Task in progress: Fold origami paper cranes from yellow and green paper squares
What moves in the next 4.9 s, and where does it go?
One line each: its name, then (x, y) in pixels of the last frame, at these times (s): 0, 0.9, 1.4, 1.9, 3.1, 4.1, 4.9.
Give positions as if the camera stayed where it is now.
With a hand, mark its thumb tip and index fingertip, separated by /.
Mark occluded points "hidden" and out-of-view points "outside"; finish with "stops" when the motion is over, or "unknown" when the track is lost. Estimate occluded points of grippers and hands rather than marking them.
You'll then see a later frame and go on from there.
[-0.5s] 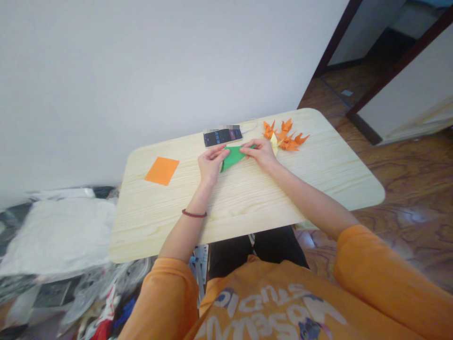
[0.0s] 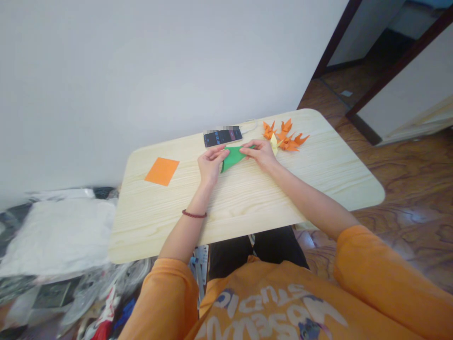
green origami paper: (232, 157) (230, 151) (230, 151) (233, 154) (231, 154) (232, 150) (227, 147)
left hand: (229, 150)/(224, 147) (221, 147)/(215, 146) (220, 147)/(214, 147) (226, 149)/(217, 148) (223, 148)/(215, 148) (224, 148)/(215, 150) (217, 146)/(209, 150)
right hand: (239, 150)/(244, 150) (234, 156)/(238, 146) (236, 148)/(239, 151) (236, 151)/(237, 148) (243, 134)/(244, 144) (232, 147)/(239, 162) (227, 155)/(235, 166)

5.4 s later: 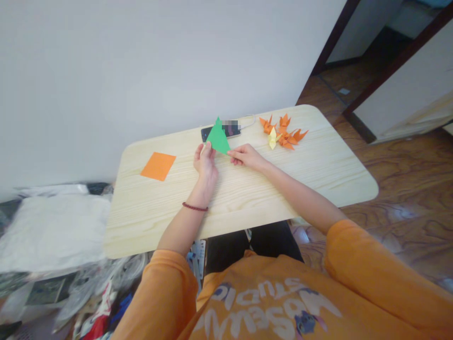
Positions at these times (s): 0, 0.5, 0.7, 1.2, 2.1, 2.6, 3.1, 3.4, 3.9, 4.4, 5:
green origami paper: (218, 138) (215, 137) (223, 139) (232, 154) (216, 150) (231, 154) (233, 154) (235, 152) (237, 152) (238, 153) (240, 150)
left hand: (209, 140)/(202, 144) (207, 140)/(201, 145) (212, 140)/(205, 144) (232, 147)/(225, 145) (212, 142)/(205, 144) (224, 147)/(222, 146) (224, 154)/(221, 155) (211, 158)/(208, 158) (232, 163)/(231, 149) (231, 166)/(232, 149) (228, 157)/(232, 150)
right hand: (223, 152)/(230, 162) (229, 158)/(235, 164) (231, 144)/(233, 147) (234, 148)/(237, 149) (236, 142)/(235, 146) (235, 142)/(239, 143) (238, 140)/(244, 143) (241, 138)/(246, 141) stops

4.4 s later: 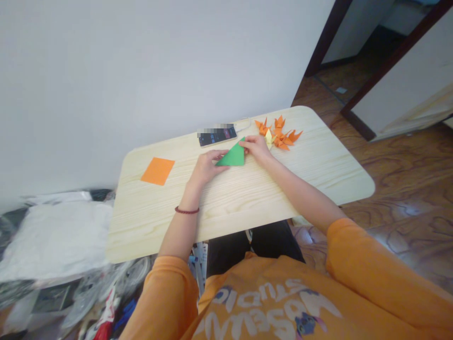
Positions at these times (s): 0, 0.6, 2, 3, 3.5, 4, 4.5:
green origami paper: (235, 156) (237, 152) (226, 151) (229, 149) (229, 155) stops
left hand: (229, 169)/(230, 152) (226, 160)/(230, 153) (224, 151)/(217, 146) (231, 154)/(225, 137) (227, 150)/(222, 144) stops
right hand: (236, 142)/(243, 146) (238, 141)/(241, 145) (236, 157)/(227, 154) (232, 148)/(237, 146) (231, 153)/(238, 152) stops

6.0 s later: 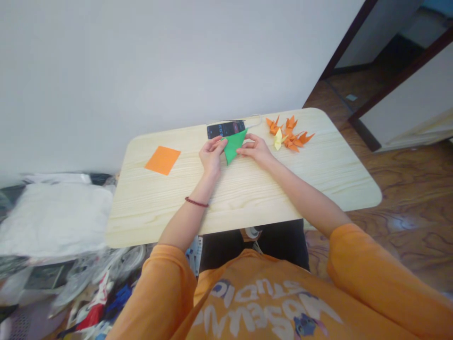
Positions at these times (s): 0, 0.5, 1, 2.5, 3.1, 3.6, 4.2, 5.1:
green origami paper: (234, 145) (240, 141) (240, 135) (226, 129) (239, 142) (239, 142) (240, 145) (234, 142)
left hand: (228, 139)/(221, 138) (232, 134)/(226, 132) (230, 135)/(225, 132) (216, 133)/(214, 129) (232, 132)/(225, 130) (234, 134)/(225, 131) (236, 135)/(227, 131) (230, 132)/(221, 127)
right hand: (235, 152)/(241, 141) (241, 145)/(245, 137) (239, 138)/(240, 147) (231, 146)/(234, 153) (238, 142)/(240, 142) (242, 136)/(245, 145) (251, 128)/(254, 136) (239, 140)/(245, 146)

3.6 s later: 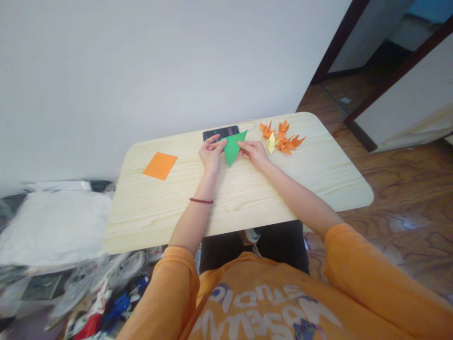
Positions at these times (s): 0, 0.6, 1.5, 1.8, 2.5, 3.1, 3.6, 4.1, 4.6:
green origami paper: (234, 146) (235, 149) (229, 147) (231, 140) (223, 140) (226, 142) (225, 143) (230, 138) (231, 137)
left hand: (229, 139)/(220, 136) (231, 140)/(222, 137) (225, 137)/(216, 133) (238, 149)/(226, 140) (227, 148)/(219, 141) (229, 151)/(221, 141) (227, 153)/(219, 141) (218, 149)/(212, 140) (220, 140)/(218, 141)
right hand: (236, 141)/(240, 149) (245, 133)/(249, 140) (234, 144)/(240, 150) (235, 142)/(240, 148) (240, 135)/(240, 143) (237, 145)/(240, 149) (237, 143)/(237, 146) (238, 141)/(242, 144) (240, 141)/(242, 140)

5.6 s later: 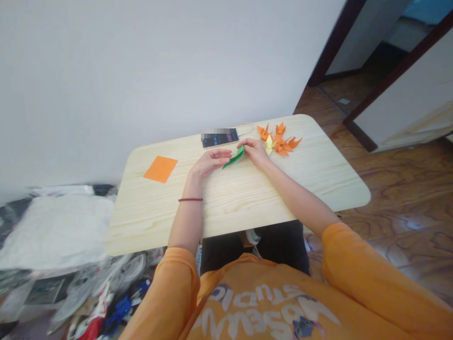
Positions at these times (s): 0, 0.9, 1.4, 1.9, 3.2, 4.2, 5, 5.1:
green origami paper: (235, 158) (226, 146) (227, 144) (232, 139) (230, 144) stops
left hand: (230, 161)/(231, 154) (223, 150)/(220, 149) (222, 148)/(215, 142) (224, 157)/(226, 143) (226, 156)/(225, 151) (221, 158)/(230, 151) (228, 151)/(229, 145) (229, 151)/(229, 148)
right hand: (243, 148)/(239, 147) (236, 155)/(233, 149) (236, 153)/(232, 151) (237, 144)/(238, 146) (239, 153)/(234, 150) (239, 155)/(232, 154) (235, 152)/(230, 150) (236, 150)/(231, 149)

